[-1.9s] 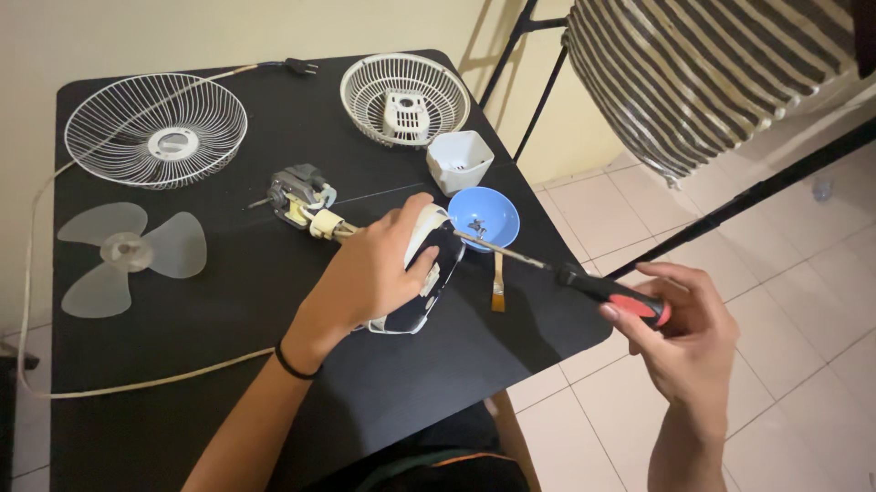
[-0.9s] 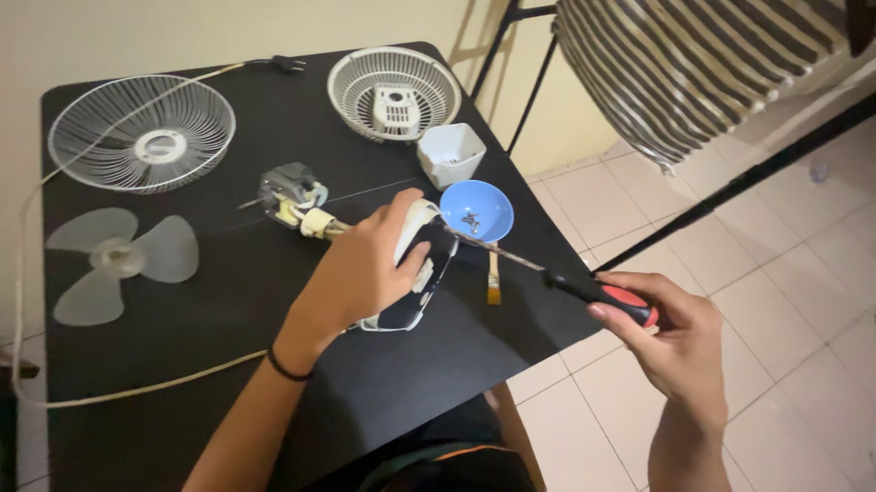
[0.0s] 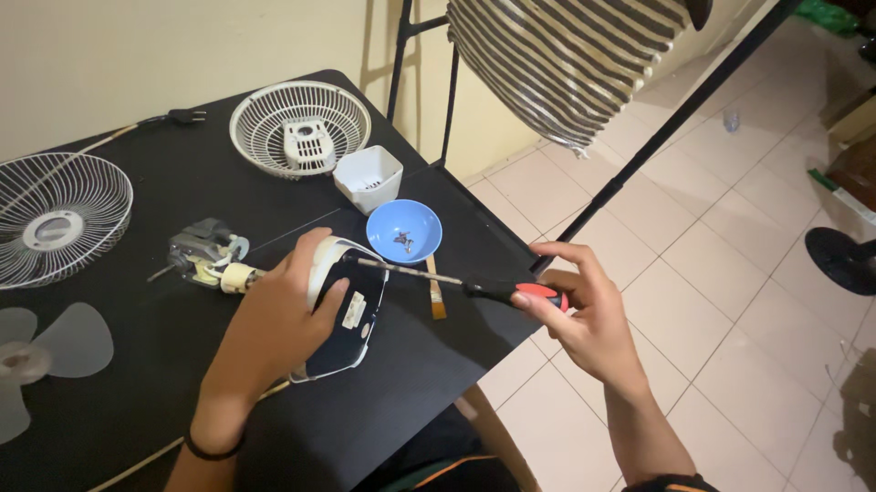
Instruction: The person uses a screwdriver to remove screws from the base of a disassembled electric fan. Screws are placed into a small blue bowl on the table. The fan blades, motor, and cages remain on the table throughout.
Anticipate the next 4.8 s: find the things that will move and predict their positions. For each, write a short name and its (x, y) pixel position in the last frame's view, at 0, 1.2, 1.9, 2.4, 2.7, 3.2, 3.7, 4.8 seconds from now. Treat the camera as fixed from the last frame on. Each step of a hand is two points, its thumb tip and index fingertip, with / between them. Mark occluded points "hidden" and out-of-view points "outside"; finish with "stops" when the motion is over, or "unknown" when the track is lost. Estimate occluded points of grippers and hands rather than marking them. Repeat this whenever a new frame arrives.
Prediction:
right hand: (521, 298)/(535, 250) (519, 311)/(517, 255) (516, 316)/(518, 266) (501, 312)/(504, 279) (520, 293)/(516, 270) (550, 281)/(535, 266) (541, 292)/(538, 259) (541, 313)/(539, 268)

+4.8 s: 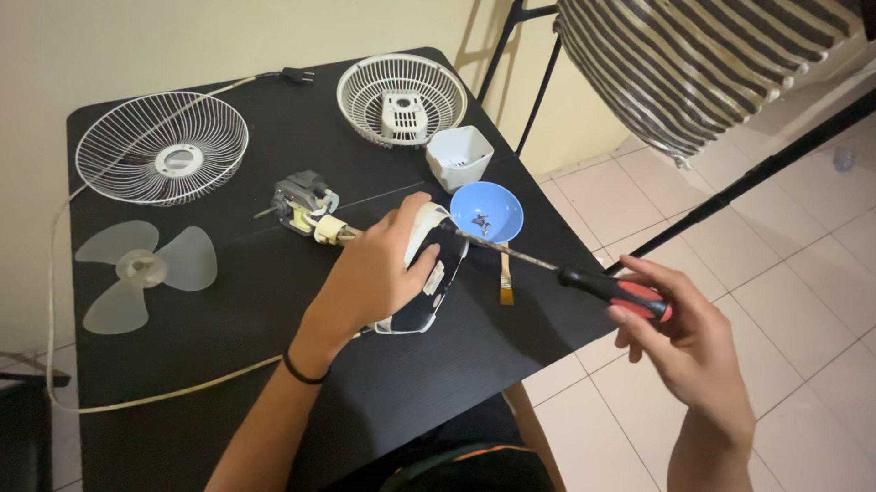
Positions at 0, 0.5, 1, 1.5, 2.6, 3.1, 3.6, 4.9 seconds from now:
screwdriver with black and red handle: (567, 276) (552, 287) (554, 284) (545, 292) stops
right hand: (618, 313)/(624, 268) (614, 286)/(592, 273) (577, 315)/(591, 279) (586, 299)/(576, 291) (579, 303)/(579, 281) (573, 304)/(571, 285) (576, 300)/(577, 287) (580, 296)/(579, 291)

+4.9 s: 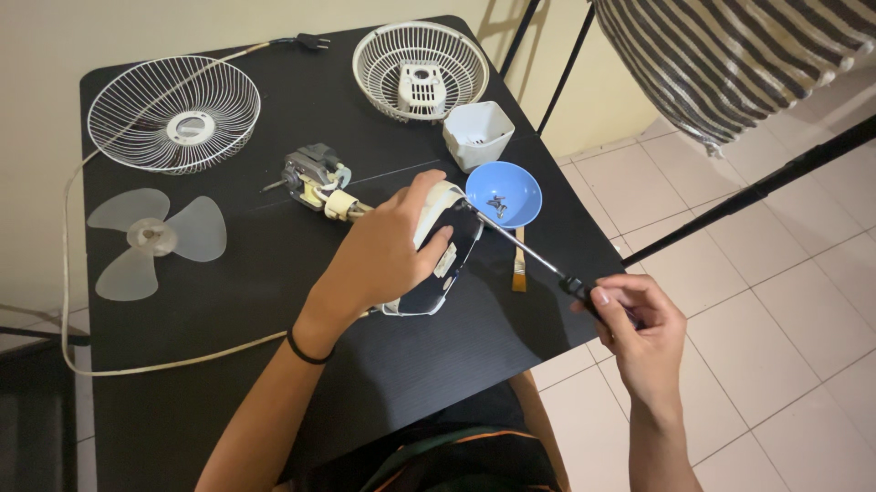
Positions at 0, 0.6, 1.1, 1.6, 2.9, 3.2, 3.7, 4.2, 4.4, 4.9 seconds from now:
screwdriver with black and red handle: (565, 282) (570, 281) (579, 275) (618, 259) (600, 237) (606, 229) (574, 237) (508, 266) (521, 273) (519, 304)
fan base with neck and motor: (407, 235) (408, 233) (378, 240) (395, 241) (395, 241) (395, 241) (395, 241) (395, 241) (388, 245) (383, 236)
left hand: (451, 231)/(441, 171) (448, 233)/(439, 173) (408, 248)/(403, 181) (548, 205)/(539, 153) (507, 218)/(512, 203) (516, 213)/(518, 196) (534, 261)/(540, 248) (380, 292)/(341, 251) (412, 262)/(379, 214) (362, 271)/(335, 231)
right hand: (600, 288)/(598, 282) (605, 290)/(605, 284) (605, 293)/(607, 282) (634, 284)/(637, 271) (616, 258)/(617, 246) (628, 253)/(615, 244) (587, 258)/(563, 256) (506, 279)/(503, 286) (521, 295)/(517, 296) (524, 322)/(523, 323)

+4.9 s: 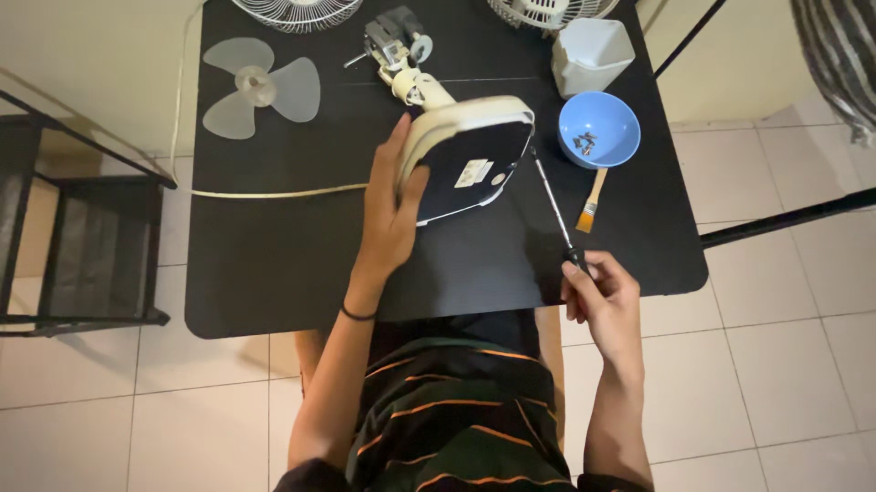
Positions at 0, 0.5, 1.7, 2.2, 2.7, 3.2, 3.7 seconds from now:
screwdriver with black and red handle: (569, 246) (544, 253) (521, 245) (552, 244) (560, 244) (567, 242) (545, 241)
fan base with neck and motor: (452, 139) (433, 146) stops
left hand: (426, 166)/(409, 117) (480, 181)/(480, 114) (479, 167)/(484, 115) (463, 140)/(473, 114) (466, 138)/(474, 112) (465, 137)/(473, 111) (465, 146)/(467, 112)
right hand: (569, 265)/(567, 266) (545, 271)/(542, 270) (511, 266)/(520, 256) (549, 265)/(561, 256) (561, 261)/(571, 250) (566, 259)/(590, 244) (542, 253)/(548, 243)

